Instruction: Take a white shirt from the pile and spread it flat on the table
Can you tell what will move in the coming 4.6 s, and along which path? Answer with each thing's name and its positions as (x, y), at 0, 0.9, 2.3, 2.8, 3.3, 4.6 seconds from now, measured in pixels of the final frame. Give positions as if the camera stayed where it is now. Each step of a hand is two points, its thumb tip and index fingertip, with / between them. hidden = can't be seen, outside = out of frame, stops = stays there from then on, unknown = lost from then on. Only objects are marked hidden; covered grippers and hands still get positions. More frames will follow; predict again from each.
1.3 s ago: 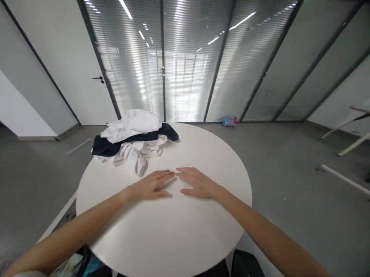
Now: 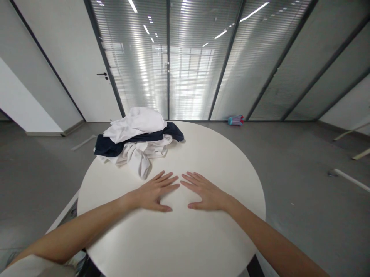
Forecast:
white button-up shirt: (138, 124) (145, 117) (179, 212) (187, 208) (173, 203) (147, 223)
left hand: (170, 213)/(181, 185) (145, 97)/(142, 99) (167, 174)/(161, 175) (213, 184)/(212, 176) outside/(251, 255) (146, 229)/(138, 232)
right hand: (188, 209)/(180, 182) (186, 167)/(192, 178) (246, 193)/(247, 192) (228, 199)/(231, 191) (264, 211)/(251, 202) (240, 239)/(228, 219)

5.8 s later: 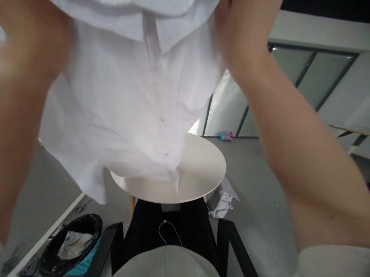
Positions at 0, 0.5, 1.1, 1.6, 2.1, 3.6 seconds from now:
white button-up shirt: (162, 162) (178, 166) (179, 185) (173, 187) (172, 187) (175, 187)

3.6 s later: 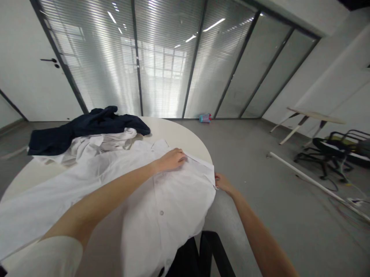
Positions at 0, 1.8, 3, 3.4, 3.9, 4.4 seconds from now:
white button-up shirt: (147, 204) (146, 203) (136, 200) stops
dark navy shirt: (92, 126) (92, 126) (92, 126) (95, 125) (90, 97) (81, 216)
left hand: (185, 160)/(187, 160) (184, 156)/(186, 151) unknown
right hand: (212, 182)/(206, 177) (208, 143)/(206, 144) (153, 166)/(153, 156) (150, 164)/(149, 160) (151, 163)/(149, 160) (157, 157)/(149, 157)

